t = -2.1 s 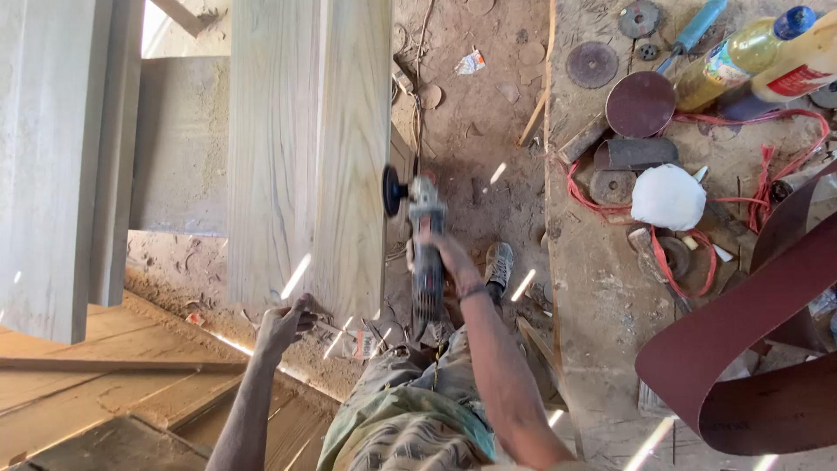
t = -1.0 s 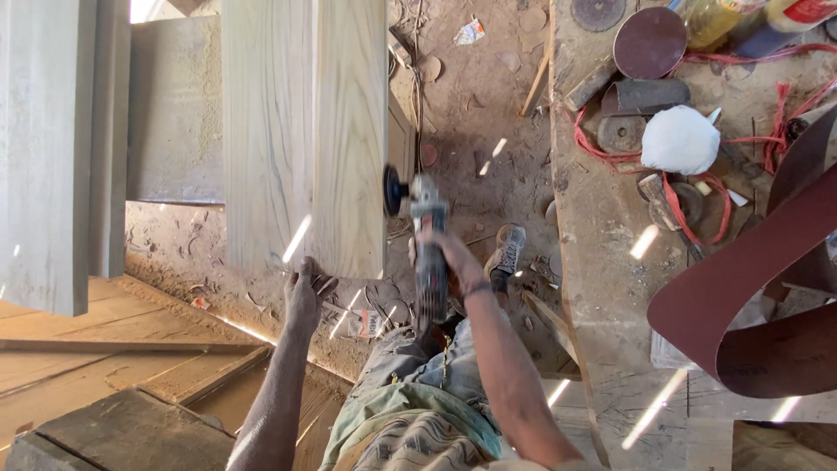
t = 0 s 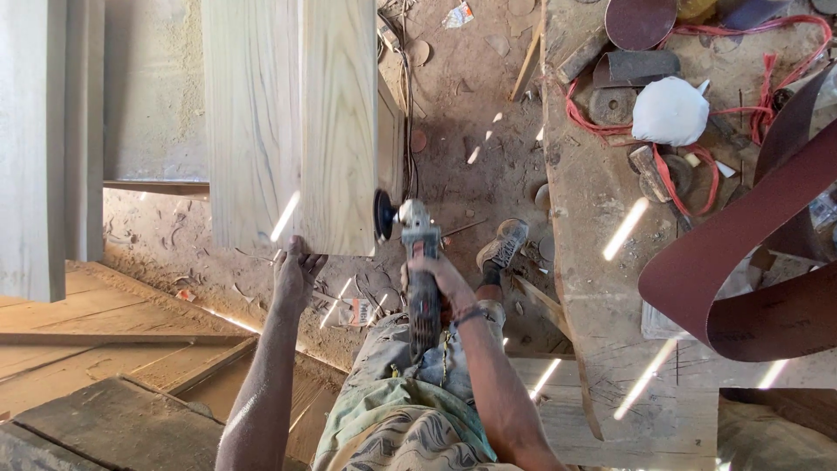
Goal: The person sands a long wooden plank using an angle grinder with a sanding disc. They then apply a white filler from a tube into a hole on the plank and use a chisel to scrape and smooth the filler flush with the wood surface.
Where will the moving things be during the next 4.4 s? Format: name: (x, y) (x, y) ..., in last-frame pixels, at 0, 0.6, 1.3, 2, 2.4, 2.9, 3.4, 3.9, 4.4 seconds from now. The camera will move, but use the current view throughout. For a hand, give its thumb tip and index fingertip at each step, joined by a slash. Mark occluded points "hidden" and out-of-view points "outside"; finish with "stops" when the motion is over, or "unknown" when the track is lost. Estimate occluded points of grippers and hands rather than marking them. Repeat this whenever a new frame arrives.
angle grinder with sanding disc: (420, 264) (419, 315) (418, 319) (412, 298) (413, 314) (416, 227) (419, 71) outside (422, 98)
left hand: (289, 241)/(298, 243) (289, 242)/(297, 244) (291, 242)/(296, 248) (292, 239)/(299, 242) (291, 243)/(297, 246) (291, 234)/(306, 250) (281, 104)/(284, 116) (311, 34)/(282, 19) (307, 21)/(277, 3)
right hand: (402, 267)/(408, 256) (406, 321)/(409, 311) (406, 322)/(407, 311) (397, 300)/(404, 297) (406, 323)/(402, 317) (401, 226)/(404, 225) (397, 59)/(398, 74) outside/(408, 3) (399, 83)/(403, 109)

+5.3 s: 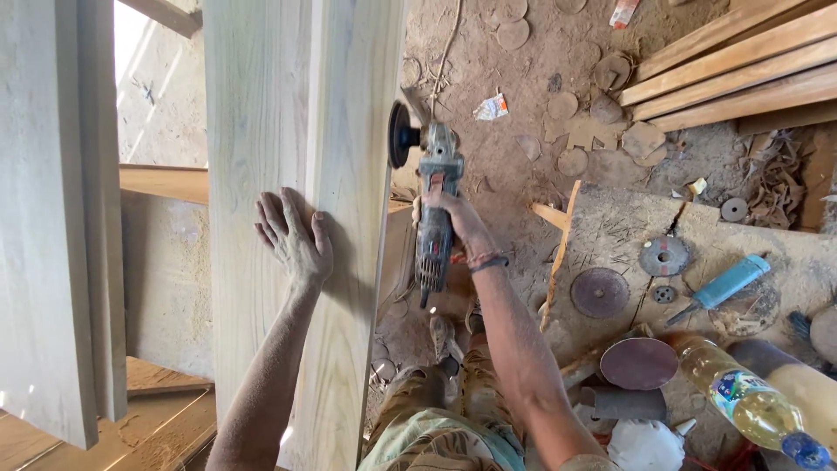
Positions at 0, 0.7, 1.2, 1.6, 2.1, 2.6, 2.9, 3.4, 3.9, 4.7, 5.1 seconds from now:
angle grinder with sanding disc: (437, 194) (428, 257) (451, 116) (436, 216) (442, 165) (462, 38) (445, 147) (453, 116) outside (465, 16) outside
left hand: (322, 215)/(284, 191) (320, 216)/(283, 190) (322, 217)/(285, 191) (320, 209)/(286, 182) (277, 52)/(230, 30) (241, 20)/(202, 26) (237, 3)/(201, 20) (236, 9)/(201, 20) (236, 8)/(203, 23) (235, 7)/(204, 26) (230, 7)/(205, 31)
right hand: (415, 201)/(422, 195) (405, 258)/(412, 253) (436, 119)/(437, 110) (412, 220)/(420, 213) (421, 161)/(425, 162) (444, 40)/(447, 47) (426, 134)/(424, 150) (425, 129)/(431, 126) outside (444, 11)/(444, 25) outside

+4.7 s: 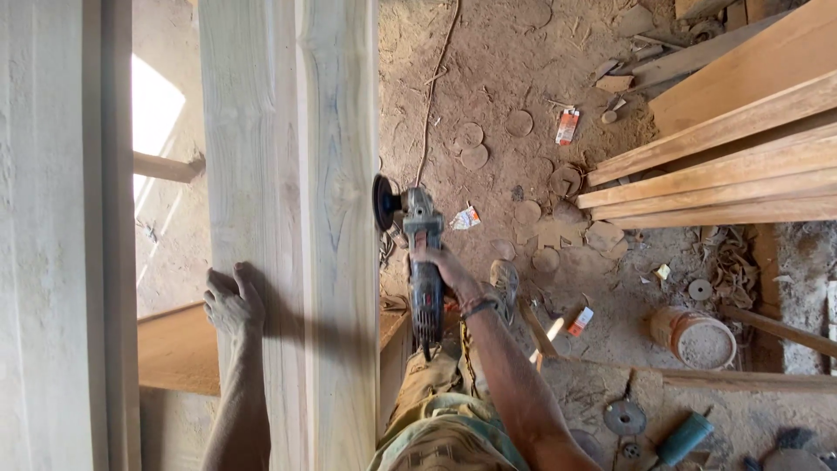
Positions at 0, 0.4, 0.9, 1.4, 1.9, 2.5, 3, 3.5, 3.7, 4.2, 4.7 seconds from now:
angle grinder with sanding disc: (422, 251) (426, 190) (426, 92) (423, 200) (425, 97) (427, 179) (425, 38) (421, 24) (426, 47) (424, 5) (427, 55)
left hand: (238, 265)/(213, 272) (234, 261)/(213, 272) (234, 254)/(214, 264) (242, 193)/(234, 218) (313, 109)/(280, 85) (316, 66)/(289, 43) outside stops
right hand: (405, 257)/(407, 253) (411, 189)/(413, 189) (415, 100)/(414, 95) (415, 207)/(408, 198) (409, 97)/(412, 101) (410, 176)/(414, 184) (409, 27)/(410, 49) (405, 15)/(410, 36) (407, 36)/(408, 52) outside/(409, 16) (411, 46)/(410, 66)

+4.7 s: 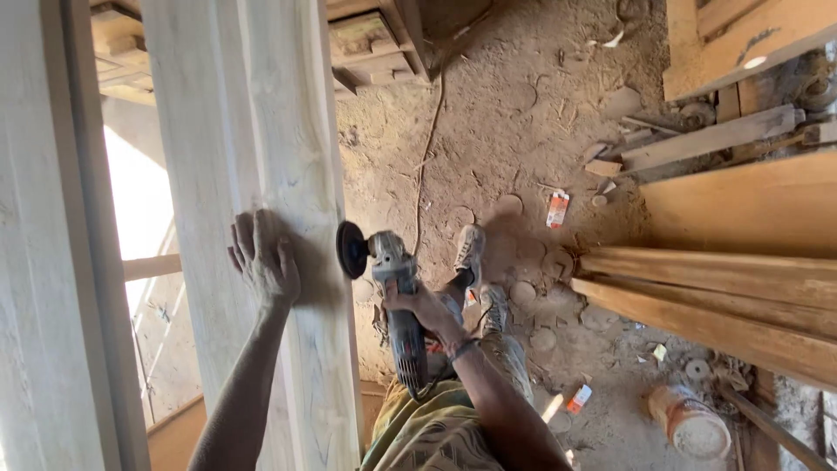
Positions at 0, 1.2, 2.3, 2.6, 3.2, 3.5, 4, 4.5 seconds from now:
angle grinder with sanding disc: (398, 293) (386, 84) (428, 91) (430, 25) outside outside outside outside
left hand: (288, 241)/(259, 214) (195, 176)/(162, 185) (203, 151)/(215, 193) (200, 157)/(220, 199) (194, 158)/(224, 196) (191, 155)/(218, 193) (193, 156)/(223, 196) (198, 157)/(193, 191)
right hand: (380, 304)/(384, 292) (369, 88)/(375, 90) (410, 97)/(414, 101) (408, 26)/(414, 34) outside outside outside outside

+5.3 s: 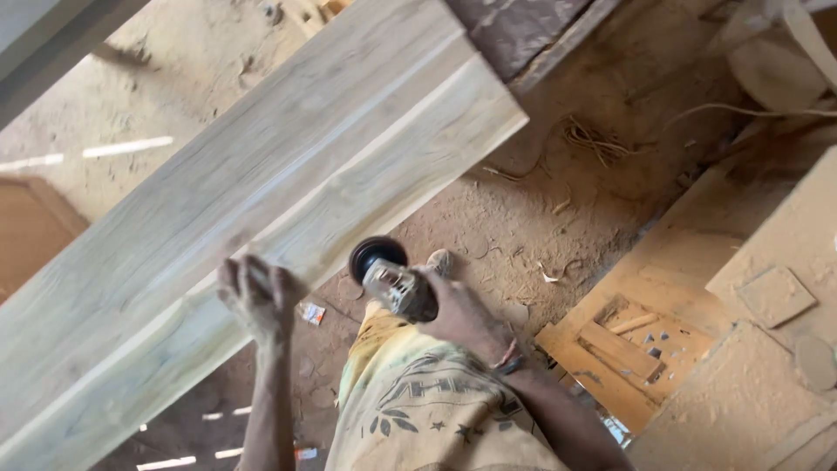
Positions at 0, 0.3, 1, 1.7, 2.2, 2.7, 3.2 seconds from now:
angle grinder with sanding disc: (395, 284) (473, 244) (434, 286) (494, 128) outside outside outside
left hand: (282, 268)/(249, 256) (303, 341)/(271, 320) (222, 379)/(156, 376) (337, 213)/(282, 191) (381, 144)/(337, 114) (374, 140)/(337, 116) (371, 139)/(336, 118)
right hand: (417, 325)/(410, 273) (453, 273)/(467, 262) (428, 276)/(439, 270) (495, 133)/(487, 110) (509, 1)/outside outside outside

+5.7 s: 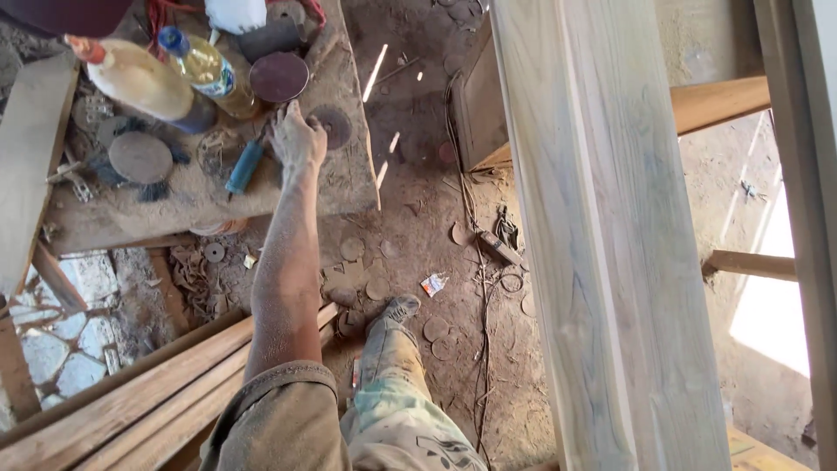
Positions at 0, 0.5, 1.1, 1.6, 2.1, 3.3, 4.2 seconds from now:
wooden-handled chisel: (320, 50) (320, 50) (509, 242) outside outside outside outside
left hand: (315, 123)/(303, 108) (296, 110)/(292, 107) (450, 254)/(456, 270) outside outside outside outside

